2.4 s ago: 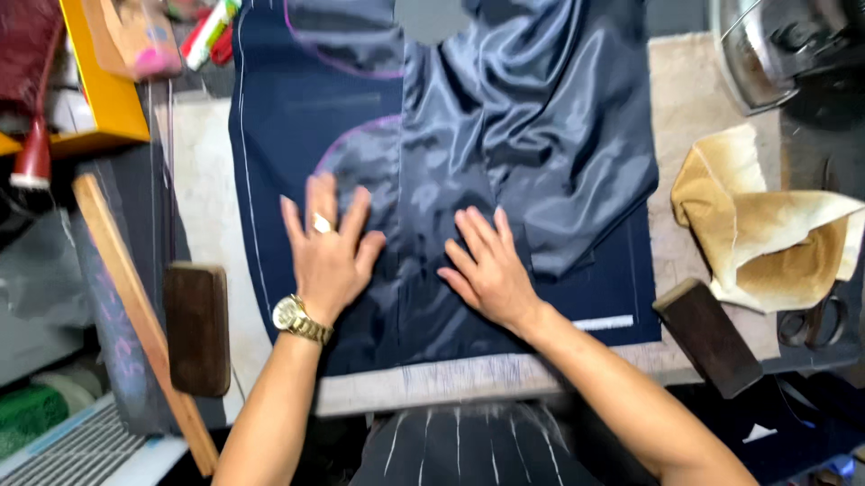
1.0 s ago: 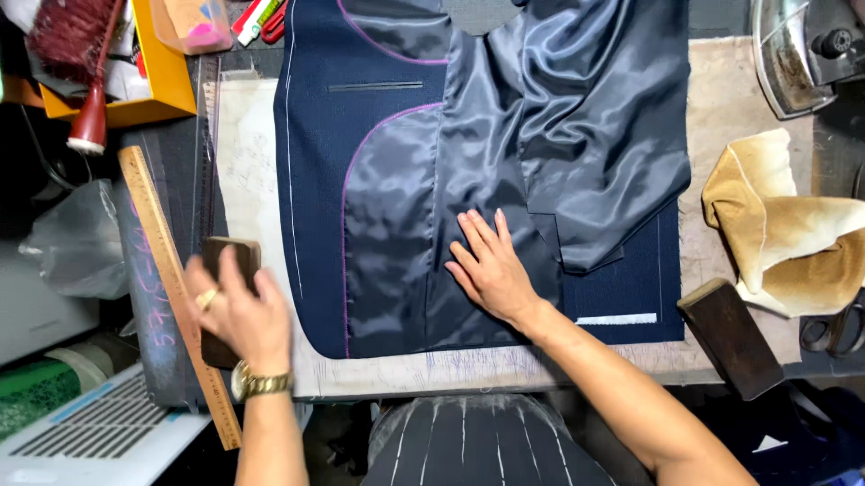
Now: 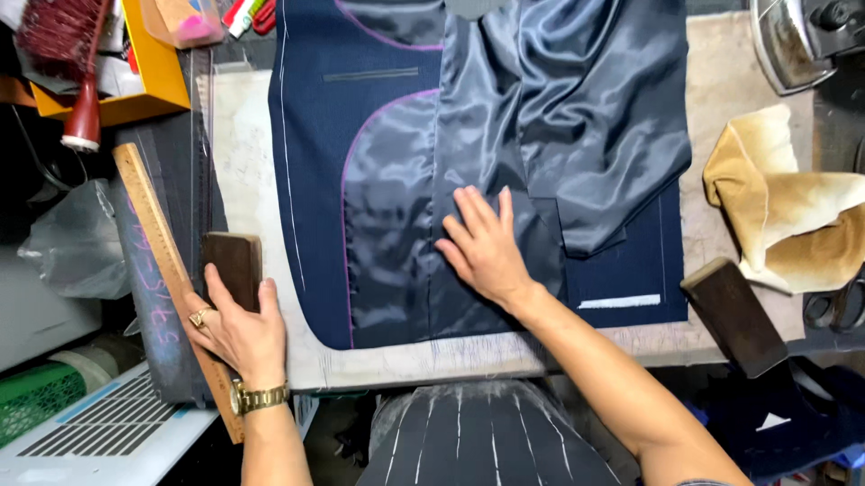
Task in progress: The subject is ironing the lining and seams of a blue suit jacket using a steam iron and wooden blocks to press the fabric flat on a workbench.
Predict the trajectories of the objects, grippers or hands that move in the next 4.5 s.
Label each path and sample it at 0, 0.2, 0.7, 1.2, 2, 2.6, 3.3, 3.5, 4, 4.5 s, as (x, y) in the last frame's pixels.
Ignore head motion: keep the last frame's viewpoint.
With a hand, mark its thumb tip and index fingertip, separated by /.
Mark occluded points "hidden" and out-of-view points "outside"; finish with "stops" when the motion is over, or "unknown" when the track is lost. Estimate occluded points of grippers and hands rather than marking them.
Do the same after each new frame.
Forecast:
light brown wooden block: (232, 290) (231, 286) (410, 185) (252, 211) (252, 211) (252, 211) (310, 179) (442, 196) (443, 176) (419, 151)
left hand: (273, 282)/(217, 262) (273, 281)/(228, 265) (424, 212)/(430, 178) (327, 207)/(306, 176) (442, 98)/(450, 60) (432, 182)/(420, 141) (340, 211)/(306, 173) (438, 228)/(447, 185) (443, 209)/(447, 167) (423, 192)/(421, 146)
right hand: (437, 241)/(445, 218) (482, 256)/(489, 240) (458, 283)/(463, 270) (412, 227)/(420, 200) (427, 202)/(436, 183) (435, 211)/(447, 186) (445, 313)/(449, 300) (439, 317)/(443, 303) (463, 278)/(472, 261) (466, 278)/(470, 264)

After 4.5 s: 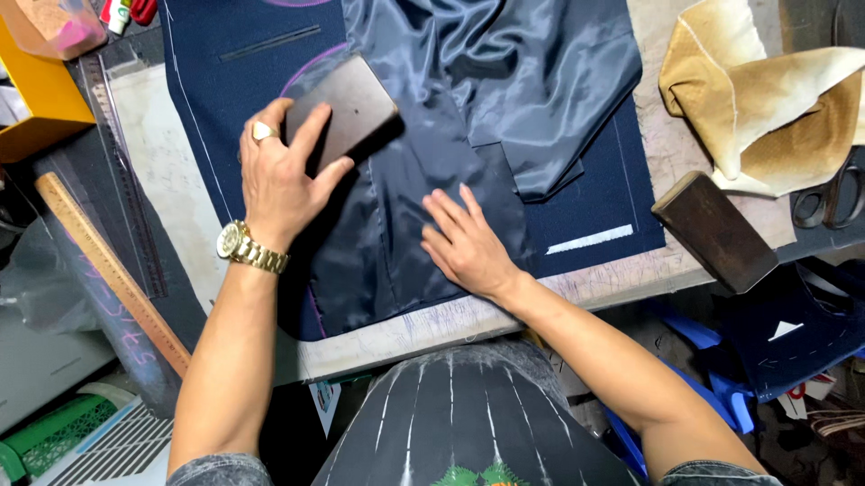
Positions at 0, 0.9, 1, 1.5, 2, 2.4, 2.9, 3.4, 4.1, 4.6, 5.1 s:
light brown wooden block: (335, 119) (396, 137) (398, 139) (425, 159) (412, 166) stops
left hand: (351, 162)/(331, 113) (399, 183)/(390, 129) (397, 181)/(389, 128) (423, 202)/(425, 157) (363, 308)/(357, 283) (331, 329)/(329, 308) (403, 307)/(397, 280) (402, 327)/(402, 314) (449, 291)/(460, 282) (446, 300)/(462, 286) (467, 299)/(478, 284)
right hand: (417, 244)/(419, 229) (541, 232)/(541, 226) (557, 226)/(558, 217) (532, 281)/(531, 272) (426, 336)/(426, 329) (384, 353)/(379, 344) (419, 348)/(418, 337) (502, 341)/(504, 334) (533, 316)/(536, 309) (546, 308)/(548, 301) (560, 311)/(562, 305)

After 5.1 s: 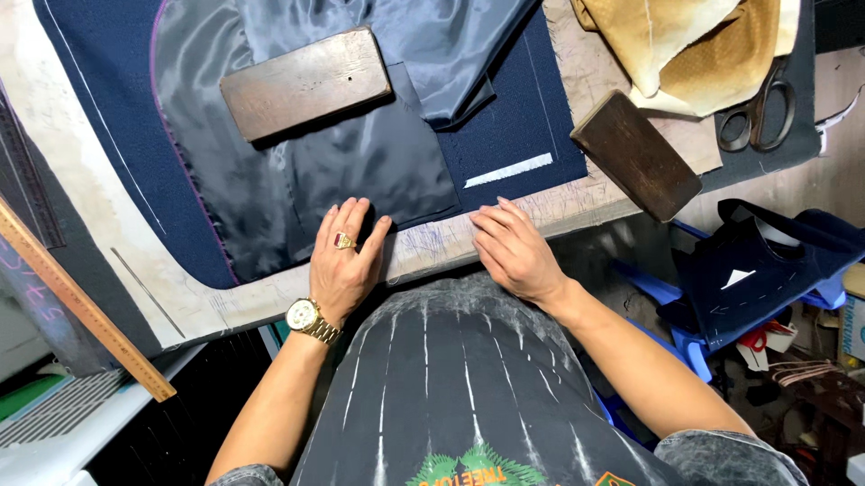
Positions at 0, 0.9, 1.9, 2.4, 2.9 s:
dark brown wooden block: (635, 155) (635, 155) (587, 131) stops
left hand: (379, 235)/(387, 218) (380, 237)/(385, 220) (360, 233)/(362, 219) (361, 235)/(361, 221) (385, 226)/(384, 217)
right hand: (470, 240)/(472, 234) (487, 229)/(490, 223) (566, 148)/(587, 110) unknown

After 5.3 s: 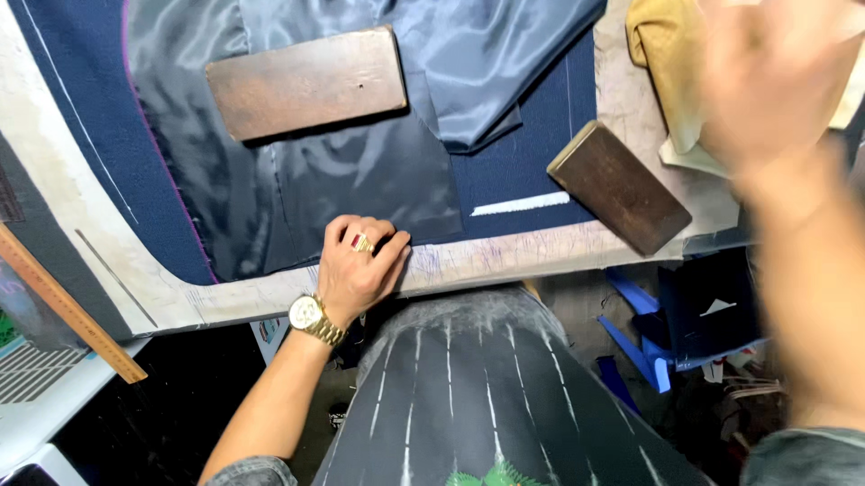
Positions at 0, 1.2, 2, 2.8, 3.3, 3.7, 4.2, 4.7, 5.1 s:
steam iron with teal hose: hidden hidden hidden hidden hidden hidden outside (791, 168) (510, 281)
left hand: (404, 241)/(404, 236) (434, 238)/(438, 229) (436, 231)/(439, 232) (436, 241)/(439, 234) (431, 247)/(435, 237) (421, 241)/(435, 232) (428, 242)/(433, 230) (423, 246)/(434, 234) (415, 250)/(435, 238)
right hand: (674, 71)/(683, 43) (456, 250)/(448, 235) (456, 246)/(448, 233) (450, 245)/(452, 241) (458, 258)/(459, 253) (613, 160)/(609, 138) unknown

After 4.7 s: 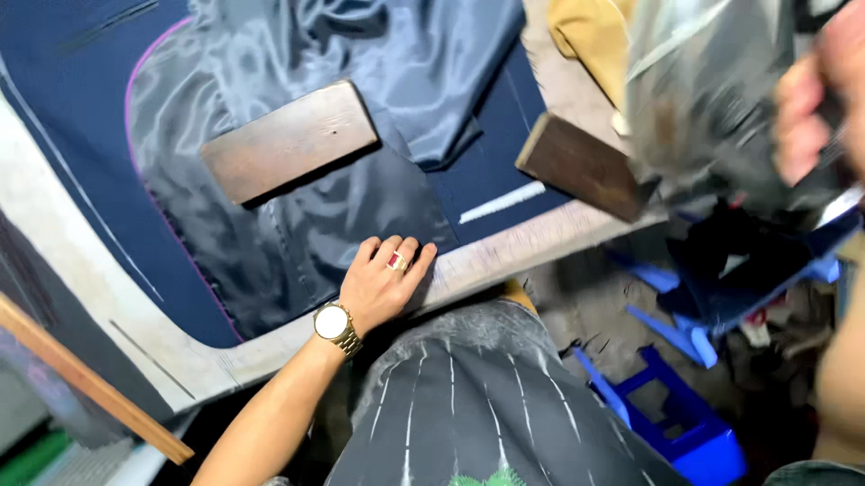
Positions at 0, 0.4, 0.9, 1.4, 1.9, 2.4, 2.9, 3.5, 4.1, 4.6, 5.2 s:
steam iron with teal hose: (730, 108) (512, 278) (482, 295) (518, 307) (459, 307) (531, 348) (526, 323) (506, 339) (517, 337) (513, 339) (507, 340)
left hand: (421, 262)/(429, 249) (415, 268)/(431, 253) (369, 290)/(385, 279) (348, 295)/(363, 283) (345, 299)/(353, 286) (342, 343)/(351, 326) (319, 326)/(317, 311) (362, 279)/(352, 280) (337, 288)/(347, 278) (336, 286)/(345, 282) (343, 263)/(365, 259)
right hand: (753, 133)/(759, 147) (495, 296)/(519, 285) (447, 335)/(483, 314) (500, 336)/(527, 318) (419, 353)/(460, 331) (540, 387)/(530, 359) (530, 377)/(546, 341) (504, 385)/(521, 348) (513, 386)/(532, 345) (509, 388)/(529, 350) (500, 392)/(523, 350)

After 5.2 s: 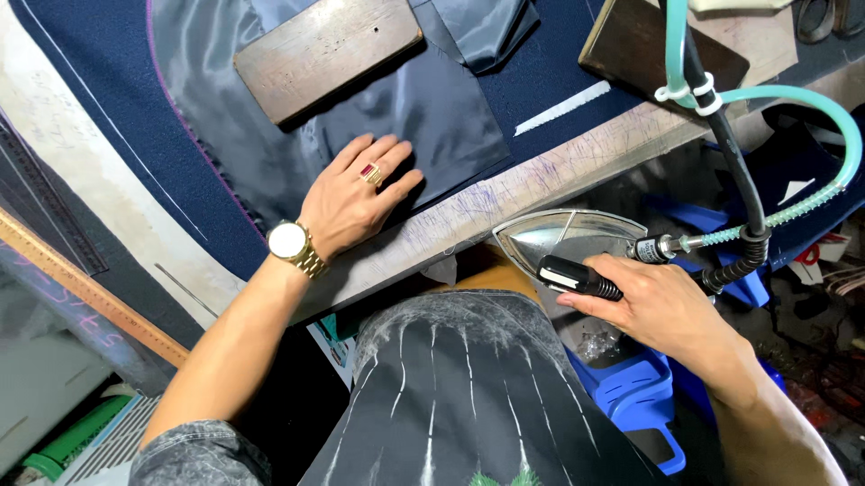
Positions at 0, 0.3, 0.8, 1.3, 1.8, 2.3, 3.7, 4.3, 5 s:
steam iron with teal hose: (573, 257) (554, 258) (497, 221) (490, 244) (468, 275) (464, 233) (472, 268) (427, 284) (483, 299)
left hand: (392, 184)/(415, 177) (392, 183)/(419, 171) (401, 183)/(419, 167) (397, 182)/(411, 165) (397, 181)/(411, 163) (394, 179)/(408, 160) (342, 241)/(351, 203) (337, 245)/(345, 203) (360, 231)/(357, 226)
right hand: (568, 312)/(590, 268) (545, 301)/(569, 265) (465, 257)/(505, 247) (463, 283)/(497, 267) (429, 316)/(470, 294) (421, 285)/(469, 267) (443, 300)/(484, 298) (382, 340)/(435, 318) (460, 340)/(500, 331)

